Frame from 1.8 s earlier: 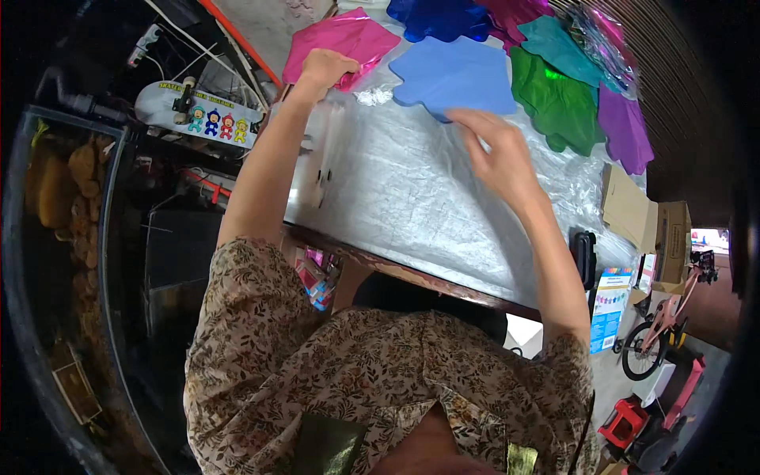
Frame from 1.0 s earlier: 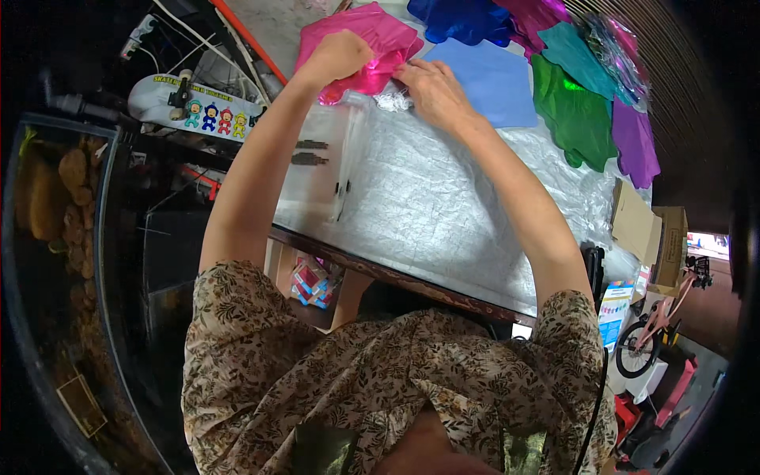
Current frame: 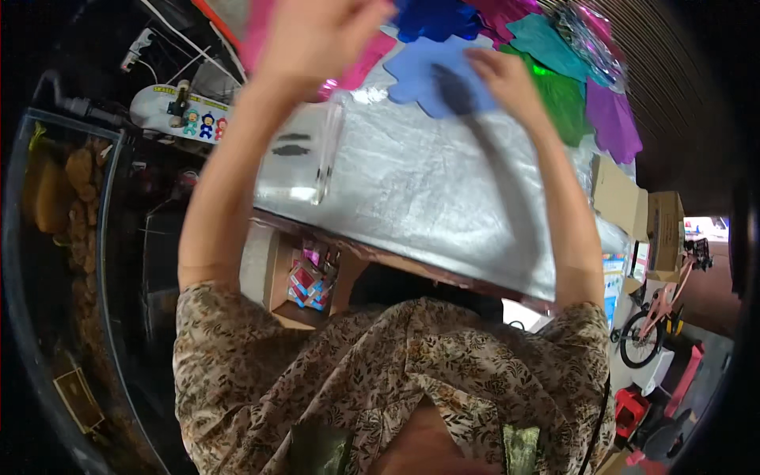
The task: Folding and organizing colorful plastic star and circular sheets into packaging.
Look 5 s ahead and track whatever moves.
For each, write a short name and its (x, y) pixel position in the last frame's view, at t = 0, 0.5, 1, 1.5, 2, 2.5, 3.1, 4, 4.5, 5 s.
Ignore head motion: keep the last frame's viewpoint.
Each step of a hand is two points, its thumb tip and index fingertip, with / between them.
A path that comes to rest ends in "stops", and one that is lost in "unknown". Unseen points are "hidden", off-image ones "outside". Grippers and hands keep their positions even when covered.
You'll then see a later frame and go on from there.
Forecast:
pink foil star balloon: (271, 30) (500, 201) (475, 192) (477, 190) (477, 170) (477, 187) (468, 190) stops
light blue foil star balloon: (442, 76) (442, 76) (442, 76) (442, 76) (442, 76) (449, 72) (449, 69) (427, 53) (434, 60) (445, 60)
left hand: (385, 9)/(375, 5) (464, 236)/(465, 228) (444, 108)/(443, 103) (455, 96)/(450, 94) (447, 91)/(442, 88) (447, 93)/(441, 89) (455, 84)/(453, 78) (445, 25)/(441, 21) outside (435, 78)/(432, 60)
right hand: (472, 64)/(466, 50) (493, 221)/(492, 187) (461, 209)/(461, 169) (528, 219)/(531, 182) (512, 228)/(501, 207) (504, 199)/(503, 165) (470, 121)/(471, 98) (427, 87)/(438, 64) (428, 85)/(440, 60) (425, 88)/(434, 78)

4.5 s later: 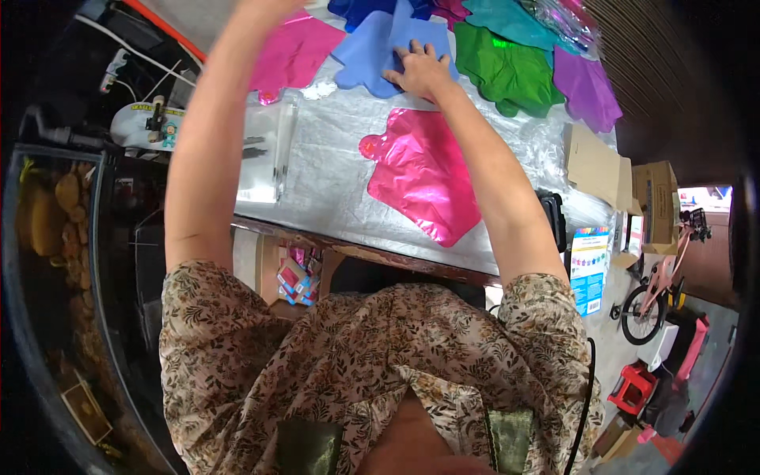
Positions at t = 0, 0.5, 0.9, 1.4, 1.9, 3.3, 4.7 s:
light blue foil star balloon: (389, 47) (401, 45) (409, 46) (429, 49) (469, 147) (422, 152) (381, 164)
green foil star balloon: (506, 69) (506, 69) (506, 69) (506, 69) (506, 69) (506, 69) (479, 40)
left hand: outside (388, 65)/(384, 48) outside (431, 40)/(435, 33) (409, 169)/(430, 177) (360, 146)/(352, 129) outside
right hand: (385, 73)/(396, 47) (382, 76)/(393, 65) (389, 72)/(395, 48) (499, 64)/(445, 62) (564, 170)/(522, 162) (462, 177)/(488, 142) (514, 96)/(516, 78)

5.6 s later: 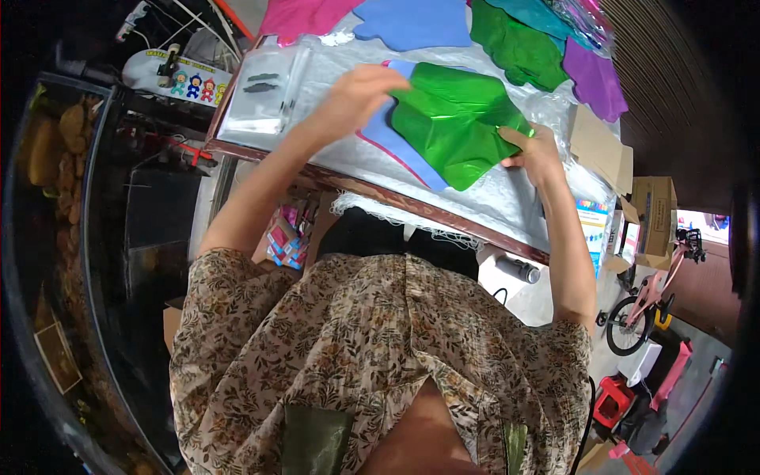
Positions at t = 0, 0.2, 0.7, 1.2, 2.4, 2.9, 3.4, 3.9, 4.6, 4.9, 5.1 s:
green foil star balloon: (457, 122) (449, 124) (439, 119) (441, 117) (442, 143) stops
purple foil star balloon: (594, 78) (594, 78) (594, 78) (594, 78) (596, 86) (590, 80) (560, 87) (510, 102) (482, 120) (473, 124) (470, 128)
left hand: (394, 111)/(410, 106) (367, 98)/(375, 73) (363, 109)/(369, 81) (400, 144)/(407, 120) (588, 101)/(584, 92) (595, 93)/(586, 84) outside (459, 108)/(469, 113) (437, 143)/(449, 135) (434, 152)/(442, 145) (437, 125)/(443, 119)
right hand: (499, 126)/(497, 129) (496, 133)/(497, 133) (488, 126)/(490, 126) (487, 143)/(509, 106) (627, 152)/(628, 140) (598, 99)/(595, 95) (586, 96)/(593, 90) (576, 96)/(540, 105) (521, 128)/(519, 126) (526, 143)/(546, 121) (465, 176)/(470, 128)

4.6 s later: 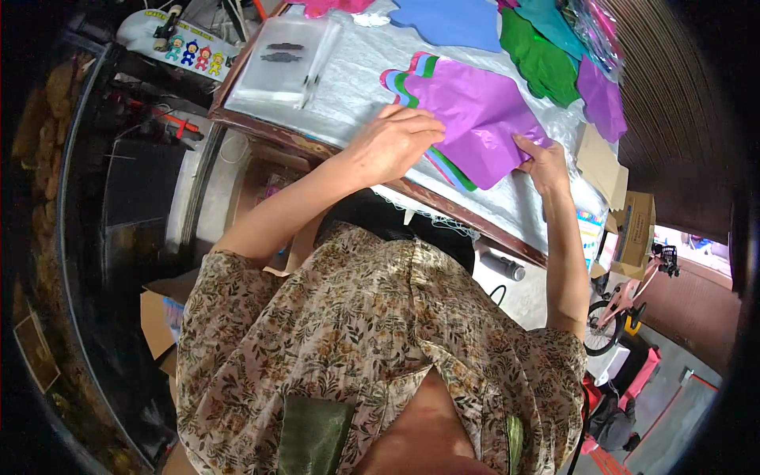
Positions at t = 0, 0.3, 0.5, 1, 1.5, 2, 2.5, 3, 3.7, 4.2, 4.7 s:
purple foil star balloon: (475, 121) (467, 123) (464, 127) (493, 84) stops
dark blue foil star balloon: outside outside outside outside outside outside (487, 59) (450, 126) (434, 143) stops
left hand: (425, 145)/(438, 137) (420, 154)/(429, 147) (427, 125)/(435, 119) outside outside outside (445, 99)/(462, 102) (419, 164)/(434, 159) outside outside outside
right hand: (517, 135)/(514, 131) (521, 151)/(546, 131) (452, 183)/(463, 131) (464, 83)/(468, 48) (423, 52)/(428, 24) (418, 53)/(422, 24) (574, 62)/(568, 47) (461, 158)/(456, 125) (456, 170)/(453, 134) (475, 158)/(464, 128) (468, 159)/(463, 133)

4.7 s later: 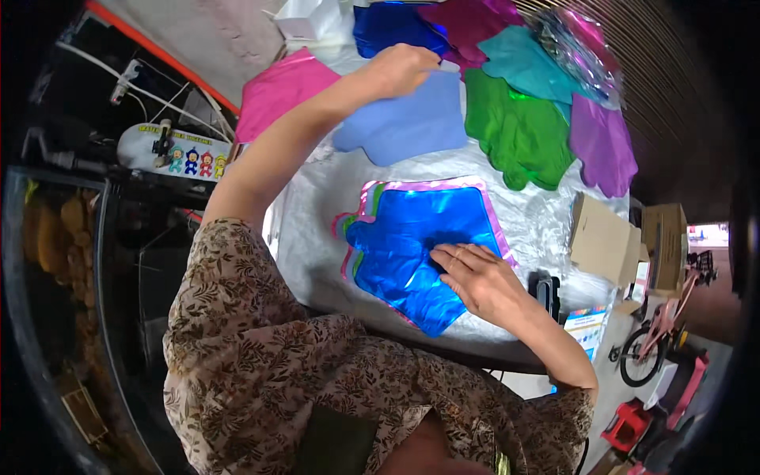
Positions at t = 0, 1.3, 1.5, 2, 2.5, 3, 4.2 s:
bunch of clear plastic straws: hidden (320, 17) (317, 16) (304, 2) (358, 3) (453, 239) (572, 273)
left hand: (425, 77)/(436, 66) outside outside outside outside (459, 239)/(482, 222) (557, 273)/(572, 256)
right hand: (445, 281)/(438, 256) (463, 258)/(458, 238) (462, 259)/(457, 238) (458, 255)/(452, 235) (460, 210)/(491, 151) (450, 254)/(477, 200) (591, 287)/(598, 268)

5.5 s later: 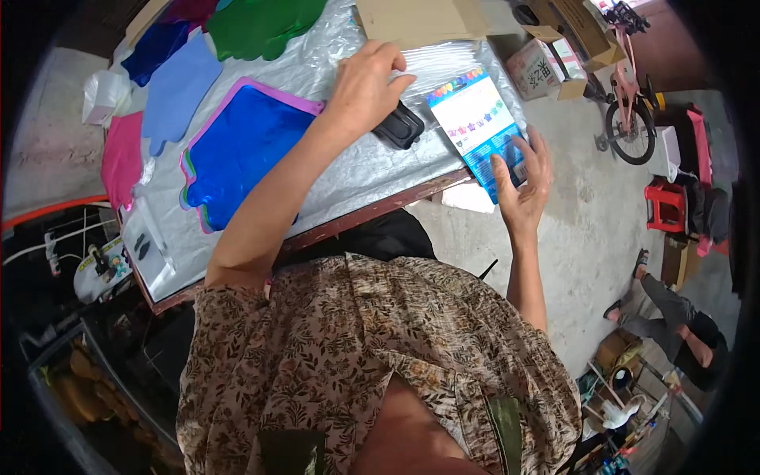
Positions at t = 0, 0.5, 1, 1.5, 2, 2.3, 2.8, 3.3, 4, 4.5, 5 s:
pink foil star balloon: (204, 225) (204, 225) (204, 225) (204, 225) (204, 225) (208, 222) (213, 222) (214, 219) (196, 179) stops
dark blue foil star balloon: (243, 152) (243, 152) (243, 152) (243, 152) (257, 161) (261, 159) (256, 163) (266, 158) stops
clear plastic straw: (416, 68) (375, 97) (170, 148) (184, 199) (184, 196) (186, 197) (186, 202) (185, 198) hidden hidden hidden
blue and white printed packaging card: (481, 133) (487, 117) (453, 120) (453, 120) (453, 120) (453, 120) (453, 120) (453, 120) (453, 120) hidden hidden
dark magenta foil star balloon: (188, 11) (188, 11) (188, 11) (188, 11) (188, 11) (188, 11) (188, 11) (188, 11) outside outside outside
left hand: (408, 80)/(396, 69) (372, 104)/(361, 94) (179, 140)/(180, 135) (181, 198)/(181, 192) (186, 195)/(183, 191) (192, 191)/(182, 191) (191, 197)/(182, 195) (186, 193)/(178, 188) (210, 8)/(207, 6) (200, 2)/(192, 11) (192, 1)/(191, 6)
right hand: (497, 159)/(516, 139) (491, 148)/(515, 130) (419, 93)/(420, 48) (308, 134)/(290, 94) (321, 128)/(307, 90) (323, 127)/(309, 90) (310, 150)/(281, 126) (312, 153)/(282, 125) (305, 67)/(278, 48) (230, 7)/outside (215, 14)/(211, 1)

